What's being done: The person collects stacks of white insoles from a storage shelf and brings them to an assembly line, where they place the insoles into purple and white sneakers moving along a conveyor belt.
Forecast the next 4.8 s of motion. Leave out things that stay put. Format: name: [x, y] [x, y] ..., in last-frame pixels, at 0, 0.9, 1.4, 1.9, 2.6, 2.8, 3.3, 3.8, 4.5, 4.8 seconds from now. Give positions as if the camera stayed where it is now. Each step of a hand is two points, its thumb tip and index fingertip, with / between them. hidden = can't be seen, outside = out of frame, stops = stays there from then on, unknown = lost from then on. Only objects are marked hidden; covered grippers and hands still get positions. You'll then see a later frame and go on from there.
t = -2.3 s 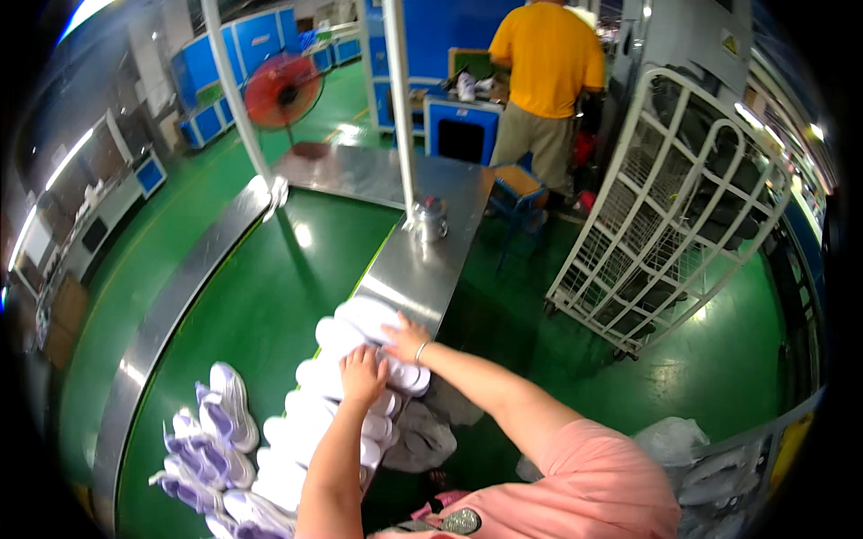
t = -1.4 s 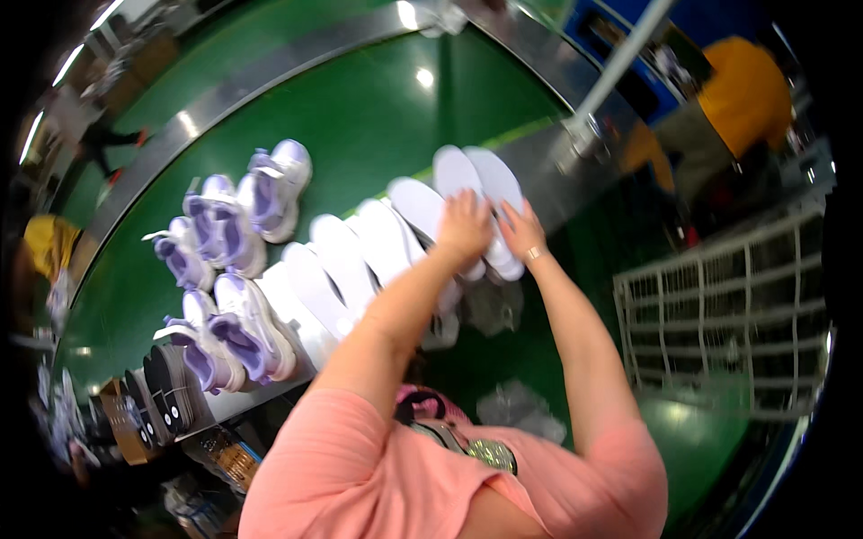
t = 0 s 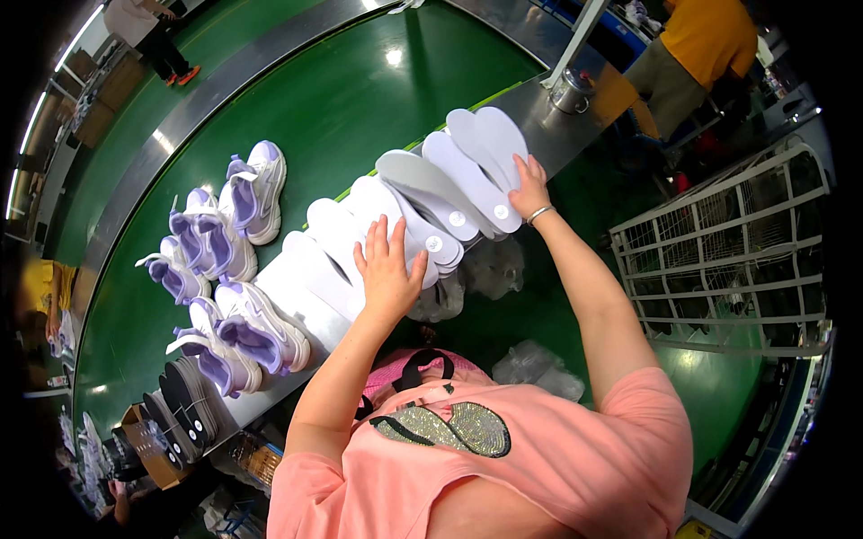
stack of white insoles: [481, 168] [471, 173] [476, 175] [475, 174] [475, 174] [475, 174] [475, 174] [462, 177] [481, 175] [481, 175]
right hand: [512, 190]/[514, 157] [502, 185]/[505, 158] [488, 187]/[499, 158] [532, 99]/[542, 81] [511, 78]/[515, 54] [490, 118]/[493, 101] [449, 214]/[451, 197] [476, 188]/[479, 185] outside [494, 151]/[495, 134]

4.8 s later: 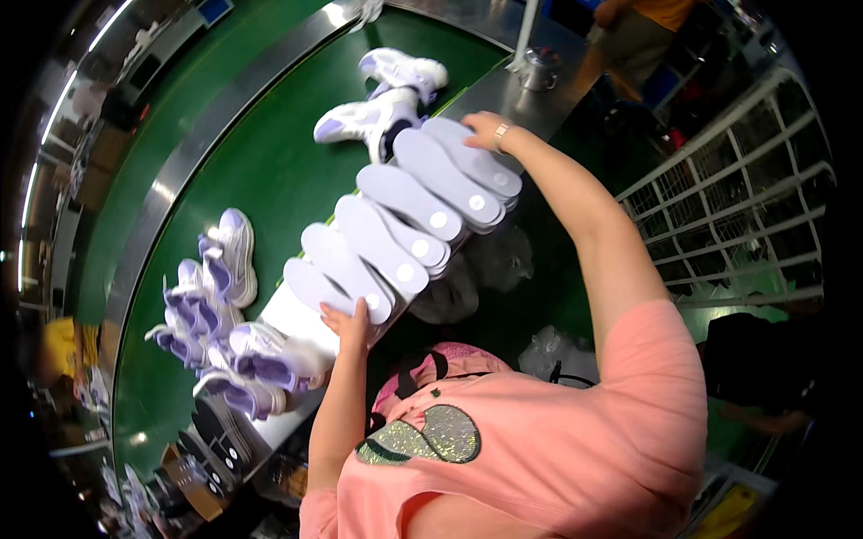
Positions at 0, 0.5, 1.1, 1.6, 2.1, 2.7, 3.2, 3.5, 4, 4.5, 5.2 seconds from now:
purple and white sneaker: [212, 303] [212, 303] [212, 303] [212, 303] [212, 303] [212, 303] [212, 303] [212, 303] [212, 303] [212, 303] [245, 258]
purple and white sneaker: [185, 311] [185, 311] [185, 311] [185, 311] [185, 311] [185, 311] [200, 311] [198, 313] [209, 257] [225, 223] [185, 242]
purple and white sneaker: [179, 345] [179, 345] [179, 345] [179, 345] [179, 345] [153, 372] [176, 342] [181, 341] [196, 287] [206, 251] [187, 264]
purple and white sneaker: [278, 357] [278, 357] [278, 357] [278, 357] [278, 357] [264, 350] [267, 360] [260, 353] [270, 352] hidden hidden
purple and white sneaker: [241, 387] [241, 387] [241, 387] [241, 387] [241, 387] [241, 387] [230, 401] [230, 398] [241, 392] hidden hidden
left hand: [364, 300]/[320, 304] [361, 304]/[319, 309] [365, 298]/[321, 299] [365, 299]/[322, 305] [341, 329]/[324, 316] [174, 371]/[167, 366] [199, 327]/[184, 324] [202, 325]/[196, 320] [213, 268]/[209, 269] [228, 235]/[216, 229] [256, 240]/[237, 213]
right hand: [465, 144]/[463, 128] [473, 179]/[480, 159] outside [409, 138]/[410, 125] [408, 230]/[403, 215] [306, 396]/[290, 381] [268, 422]/[284, 407] [266, 400]/[269, 392] [286, 400]/[290, 391] unknown

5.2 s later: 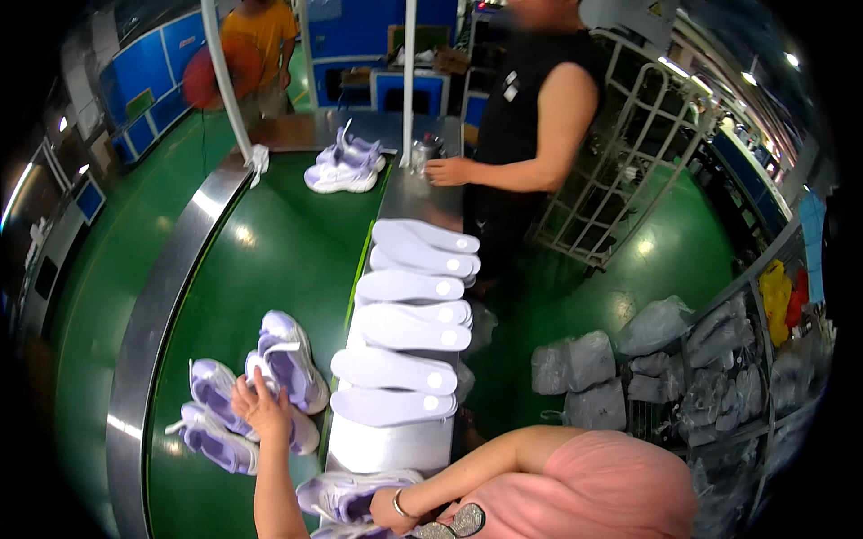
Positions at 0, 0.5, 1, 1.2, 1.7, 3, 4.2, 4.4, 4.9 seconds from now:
purple and white sneaker: [293, 361] [293, 366] [279, 285] [293, 291] stops
purple and white sneaker: [285, 408] [265, 397] [251, 325] [264, 327] stops
purple and white sneaker: [220, 392] [220, 392] [220, 392] [220, 392] [230, 363] [239, 369] stops
purple and white sneaker: [216, 439] [216, 439] [216, 439] [216, 439] [228, 399] [244, 398] stops
purple and white sneaker: hidden [365, 493] [392, 489] [357, 491] [359, 493] [358, 471] stops
purple and white sneaker: hidden outside outside outside [354, 538] [350, 507] [339, 531] stops
left hand: [280, 391]/[254, 366] [320, 410]/[303, 391] [282, 290]/[255, 278] [214, 365]/[183, 356] [241, 404]/[228, 402] [323, 506]/[321, 502] [345, 468]/[321, 457] [344, 467]/[325, 460] [335, 466]/[326, 464]

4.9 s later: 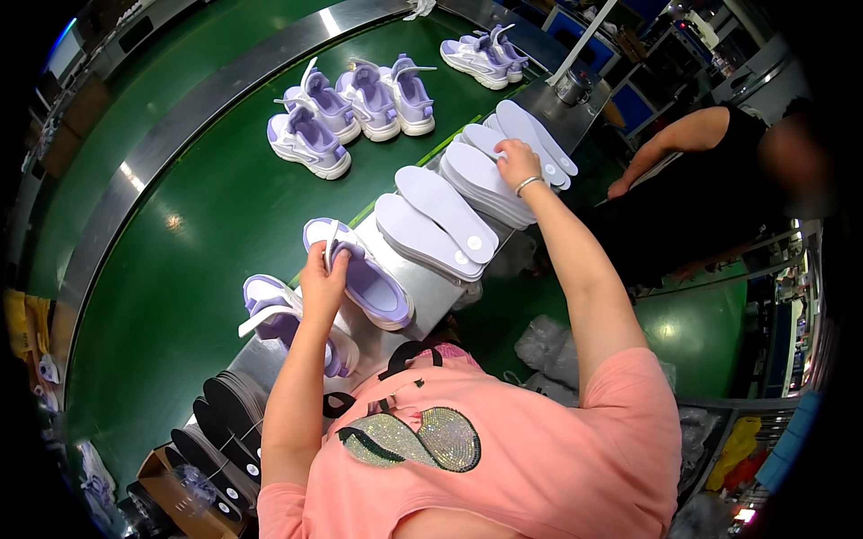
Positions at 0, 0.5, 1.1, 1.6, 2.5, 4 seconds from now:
white insole: hidden hidden [516, 144] [516, 144] [543, 106] [527, 100]
left hand: [344, 253]/[336, 248] [341, 258]/[334, 253] [334, 244]/[340, 250] [332, 263]/[334, 266] [330, 266]/[331, 267] [321, 279]/[320, 276]
right hand: [502, 160]/[498, 153] [526, 154]/[534, 135] [504, 161]/[501, 153] [448, 228]/[461, 210] [546, 140]/[558, 130] [539, 130]/[542, 121]

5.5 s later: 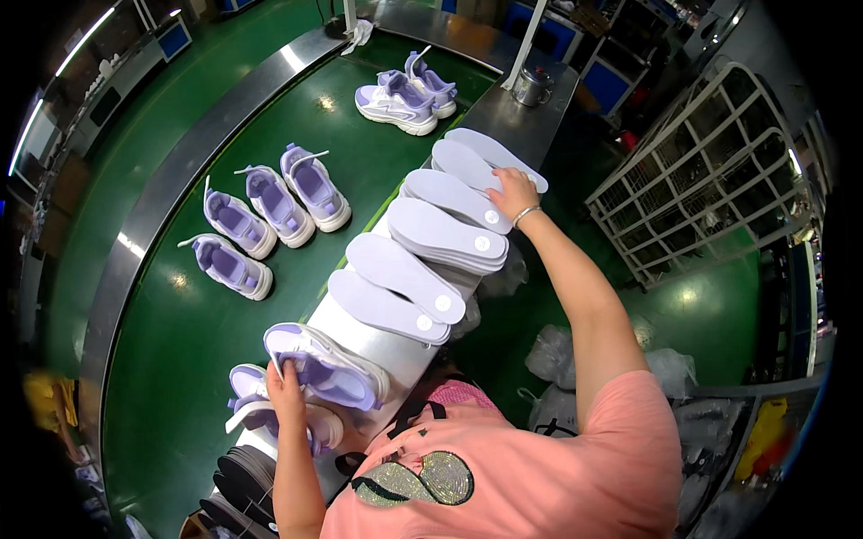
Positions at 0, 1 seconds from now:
white insole: [496, 156] [480, 149]
right hand: [490, 191]/[494, 172] [495, 167]/[495, 150]

